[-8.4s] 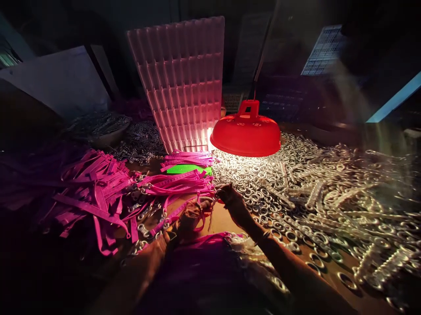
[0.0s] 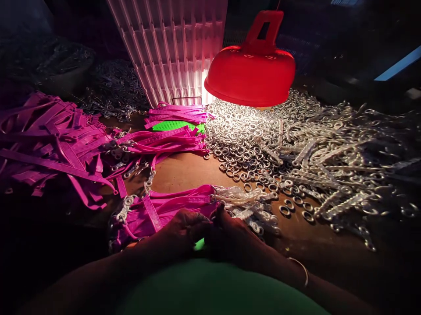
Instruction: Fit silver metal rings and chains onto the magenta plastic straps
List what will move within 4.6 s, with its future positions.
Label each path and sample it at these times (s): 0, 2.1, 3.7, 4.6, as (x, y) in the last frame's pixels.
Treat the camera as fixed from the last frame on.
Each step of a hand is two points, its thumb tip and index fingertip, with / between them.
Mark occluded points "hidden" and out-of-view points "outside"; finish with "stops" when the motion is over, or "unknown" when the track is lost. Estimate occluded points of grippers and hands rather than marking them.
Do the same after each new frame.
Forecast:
magenta plastic strap: hidden (174, 141) (200, 171) (186, 156)
left hand: (215, 225)/(212, 243) (172, 137)/(174, 136) (203, 177)/(199, 182) (202, 155)/(198, 163)
right hand: (210, 239)/(206, 220) (264, 159)/(263, 149) (210, 162)/(211, 162) (225, 129)/(221, 129)

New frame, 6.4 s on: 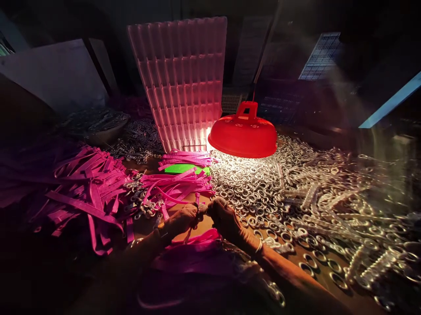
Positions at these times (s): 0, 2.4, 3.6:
magenta plastic strap: (195, 214) (214, 273) (201, 250)
left hand: (206, 212)/(203, 215) (227, 289)/outside (181, 251)/(182, 254)

